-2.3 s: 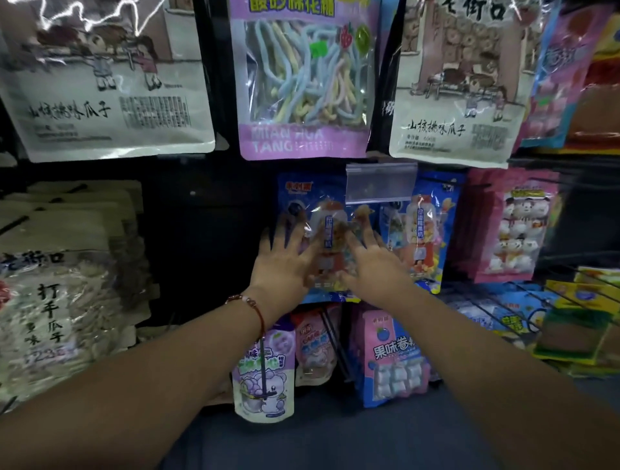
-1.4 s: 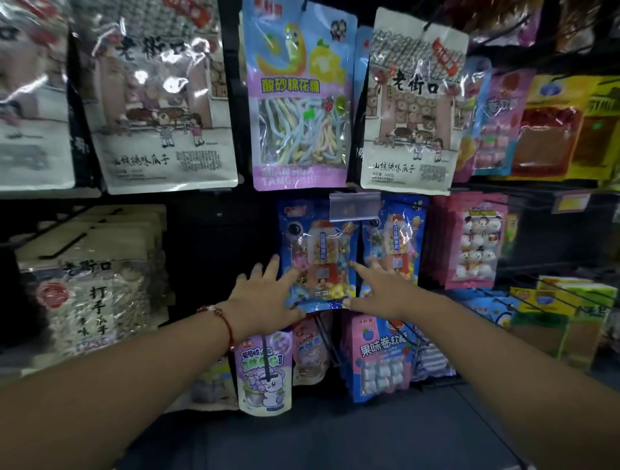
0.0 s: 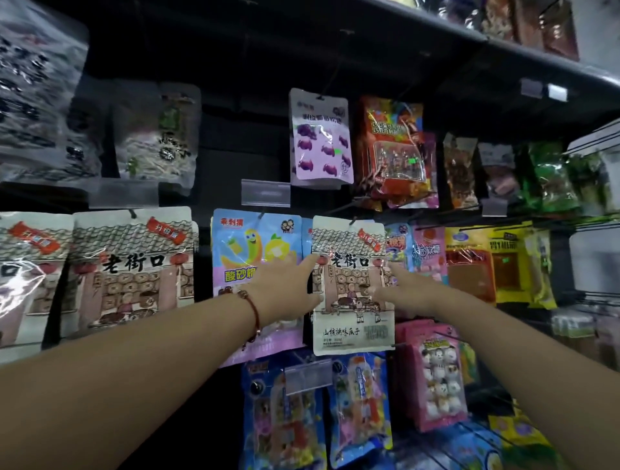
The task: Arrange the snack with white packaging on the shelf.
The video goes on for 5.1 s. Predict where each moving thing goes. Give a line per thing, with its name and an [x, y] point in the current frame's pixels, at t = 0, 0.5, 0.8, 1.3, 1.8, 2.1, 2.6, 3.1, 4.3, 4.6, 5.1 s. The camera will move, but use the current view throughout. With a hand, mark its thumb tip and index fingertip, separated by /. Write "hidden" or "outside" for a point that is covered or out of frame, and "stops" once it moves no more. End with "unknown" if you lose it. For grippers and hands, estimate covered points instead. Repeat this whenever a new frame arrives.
white sunflower seed bag: [352, 286] [351, 285] [377, 275] [353, 314] [228, 428] [161, 458] [127, 330] [151, 294] [156, 301] [140, 302] [140, 291]
left hand: [324, 294]/[319, 251] [323, 267]/[316, 243] [333, 251]/[309, 230] [317, 270]/[309, 277] [193, 366]/[170, 359] [127, 385]/[109, 386] [95, 238]/[90, 250] [107, 212]/[107, 222] [108, 222]/[77, 198] [104, 306]/[100, 249] [128, 373]/[131, 289]
right hand: [367, 289]/[386, 261] [380, 274]/[380, 281] [401, 253]/[397, 258] [384, 281]/[381, 288] [247, 345]/[262, 343] [161, 326]/[194, 328] [139, 233]/[151, 242] [153, 212]/[165, 214] [155, 216]/[183, 219] [133, 258]/[178, 207] [125, 348]/[165, 261]

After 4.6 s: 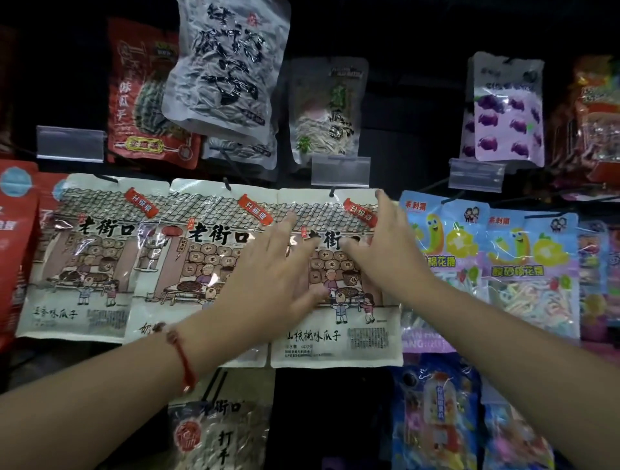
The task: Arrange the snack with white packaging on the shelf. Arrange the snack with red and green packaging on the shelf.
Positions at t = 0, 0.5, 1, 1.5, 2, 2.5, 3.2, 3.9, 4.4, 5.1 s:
white sunflower seed bag: [336, 279] [333, 267] [334, 269] [334, 271] [336, 278] stops
left hand: [333, 281]/[321, 225] [336, 346]/[341, 266] [342, 354]/[362, 275] [334, 335]/[338, 263] [262, 335]/[264, 240] [232, 288]/[225, 243] [220, 271]/[235, 210] [241, 167]/[263, 152] [287, 187]/[289, 191] [297, 199]/[294, 208]
right hand: [340, 236]/[379, 187] [334, 322]/[367, 241] [349, 323]/[377, 246] [339, 317]/[370, 242] [278, 302]/[294, 236] [246, 271]/[256, 226] [229, 253]/[257, 219] [363, 139]/[371, 143] [356, 191]/[365, 205] [343, 193]/[349, 207]

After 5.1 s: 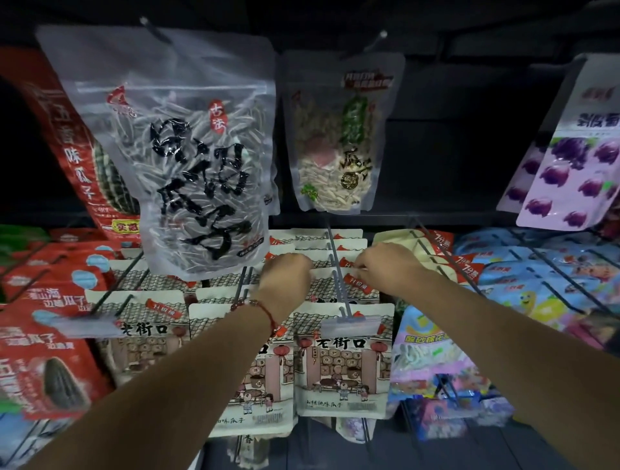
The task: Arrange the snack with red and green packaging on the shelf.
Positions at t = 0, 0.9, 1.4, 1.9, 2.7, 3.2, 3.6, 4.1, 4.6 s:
left hand: [307, 273]/[304, 278] [152, 354]/[180, 340] [86, 374]/[110, 327] [116, 330]/[120, 285] outside/[23, 359] [1, 411]/[7, 340] [28, 366]/[45, 319] outside outside
right hand: [354, 267]/[360, 273] [223, 328]/[226, 318] [119, 343]/[132, 305] [164, 287]/[180, 287] [38, 439]/[61, 376] outside [15, 361]/[31, 304] outside outside

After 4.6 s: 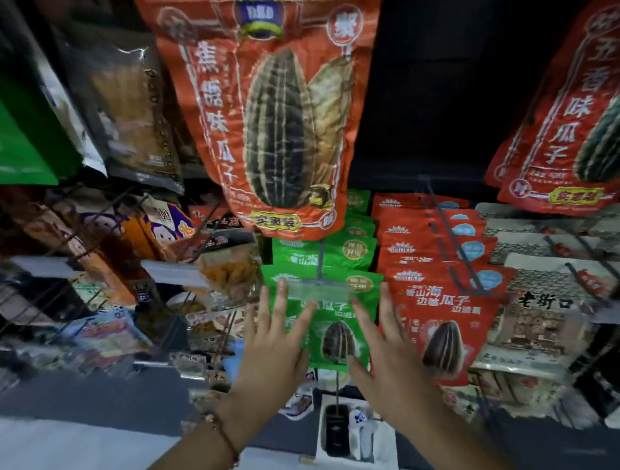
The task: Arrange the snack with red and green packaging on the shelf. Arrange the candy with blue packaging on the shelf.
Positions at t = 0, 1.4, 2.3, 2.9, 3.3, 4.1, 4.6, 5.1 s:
left hand: [302, 358]/[306, 302] [283, 437]/[283, 379] outside/[283, 464] outside outside outside outside outside
right hand: [342, 352]/[354, 290] [372, 435]/[367, 376] outside outside outside outside outside outside

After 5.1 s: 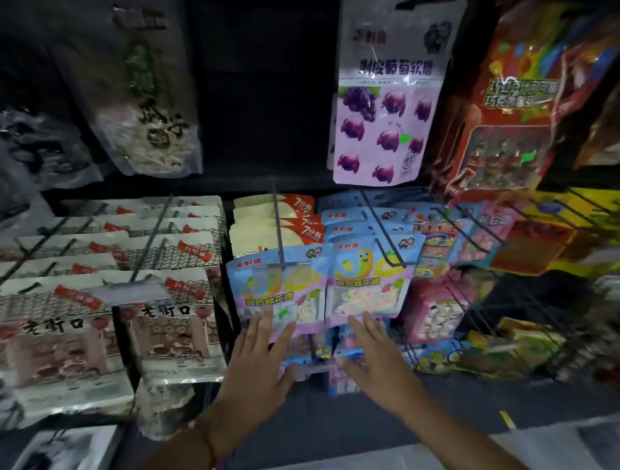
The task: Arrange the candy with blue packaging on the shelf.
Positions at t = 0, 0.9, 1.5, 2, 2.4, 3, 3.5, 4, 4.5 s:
blue and purple marshmallow candy bag: [281, 296] [301, 328] [356, 354] [384, 322] [389, 305] [378, 296] [367, 278] [361, 279] [365, 283]
left hand: [291, 368]/[286, 329] [263, 319]/[224, 275] [330, 330]/[325, 351] [388, 281]/[383, 292] [396, 262]/[396, 268] [359, 274]/[348, 256] [348, 258]/[342, 259] [357, 292]/[340, 262] [354, 291]/[337, 268]
right hand: [337, 355]/[348, 311] [336, 301]/[330, 299] [388, 323]/[382, 321] [414, 290]/[408, 288] [421, 270]/[416, 267] [405, 272]/[414, 268] [392, 257]/[406, 248] [381, 288]/[394, 271] [381, 282]/[406, 266]

